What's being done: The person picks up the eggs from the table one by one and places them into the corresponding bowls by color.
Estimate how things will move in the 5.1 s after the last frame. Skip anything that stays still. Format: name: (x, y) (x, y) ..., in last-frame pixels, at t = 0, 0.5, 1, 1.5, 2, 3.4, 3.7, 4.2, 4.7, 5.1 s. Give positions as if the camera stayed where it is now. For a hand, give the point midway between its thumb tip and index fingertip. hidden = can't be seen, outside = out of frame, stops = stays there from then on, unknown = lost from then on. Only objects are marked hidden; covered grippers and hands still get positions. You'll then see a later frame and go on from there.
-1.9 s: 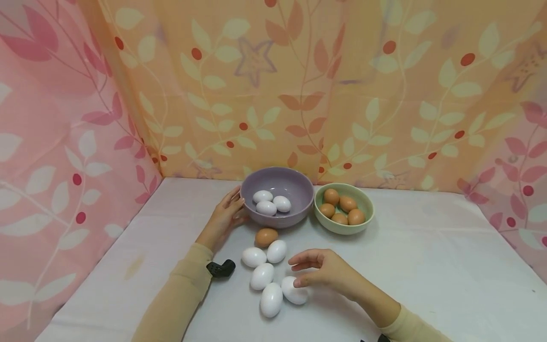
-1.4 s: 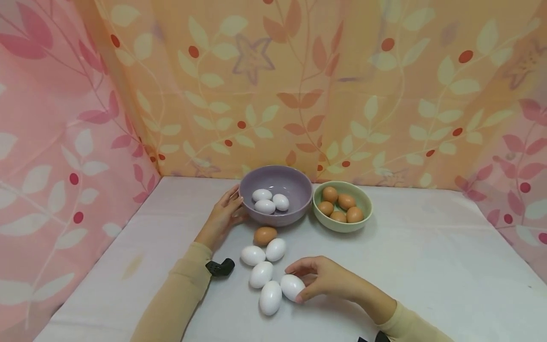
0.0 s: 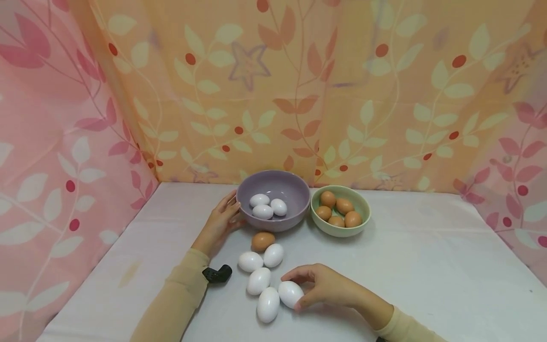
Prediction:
white egg: (291, 294) (291, 293) (294, 270) (282, 219) (279, 195) (272, 189) (272, 190) (272, 195) stops
right hand: (287, 298) (289, 294) (292, 269) (280, 217) (277, 193) (271, 186) (270, 187) (269, 193) stops

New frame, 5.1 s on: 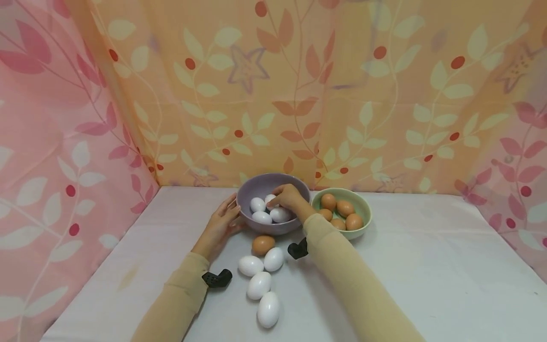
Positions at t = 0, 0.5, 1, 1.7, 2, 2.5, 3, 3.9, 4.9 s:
right hand: (268, 199) (270, 198) (279, 224) (281, 242) (280, 246) (278, 252) (277, 255) (278, 258) (279, 260)

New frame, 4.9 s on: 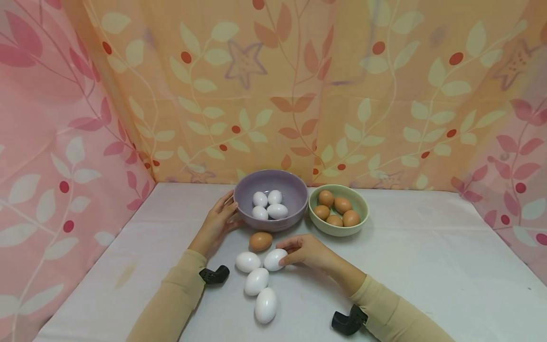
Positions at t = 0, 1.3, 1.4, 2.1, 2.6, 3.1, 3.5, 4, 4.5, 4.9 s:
white egg: (275, 259) (274, 245) (272, 239) (262, 209) (258, 199) (254, 196) (252, 197) (253, 200) (253, 204) (254, 208)
right hand: (277, 257) (275, 242) (274, 236) (264, 206) (259, 196) (254, 194) (253, 195) (253, 198) (252, 203) (254, 206)

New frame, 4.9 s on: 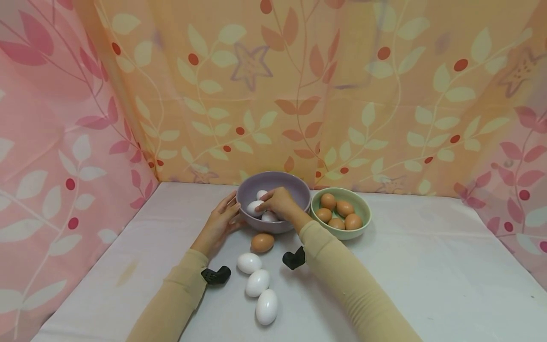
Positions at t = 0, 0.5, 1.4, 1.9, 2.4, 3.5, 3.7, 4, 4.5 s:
right hand: (256, 208) (256, 206) (276, 236) (276, 264) (272, 286) (266, 303) (266, 307) stops

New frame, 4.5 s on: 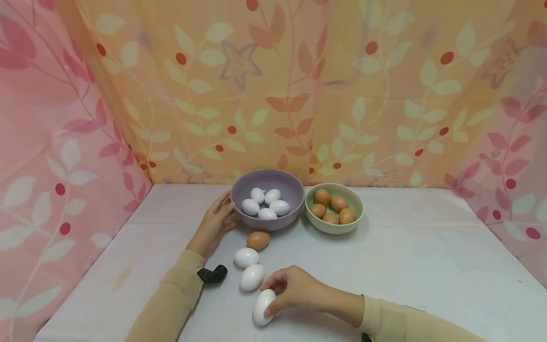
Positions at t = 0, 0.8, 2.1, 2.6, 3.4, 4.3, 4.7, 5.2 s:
white egg: (264, 307) (265, 247) (268, 196) (266, 194) (267, 200) stops
right hand: (262, 305) (263, 245) (266, 193) (265, 191) (264, 197) (266, 203) (266, 204) (266, 193)

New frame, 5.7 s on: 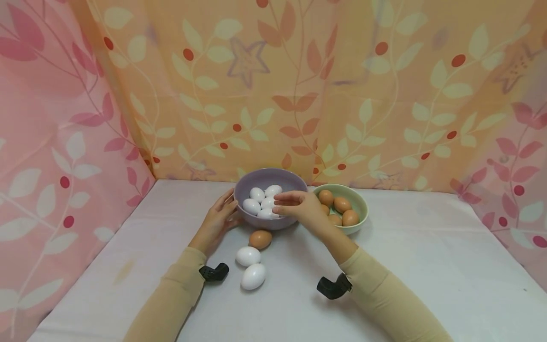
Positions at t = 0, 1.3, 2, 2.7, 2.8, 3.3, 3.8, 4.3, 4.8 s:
white egg: (253, 276) (253, 276) (254, 278) (256, 273) (257, 264) (274, 216) (283, 194) (285, 189) (286, 189)
right hand: (272, 205) (258, 267) (254, 277) (253, 271) (255, 263) (273, 213) (281, 192) (283, 186) (284, 185)

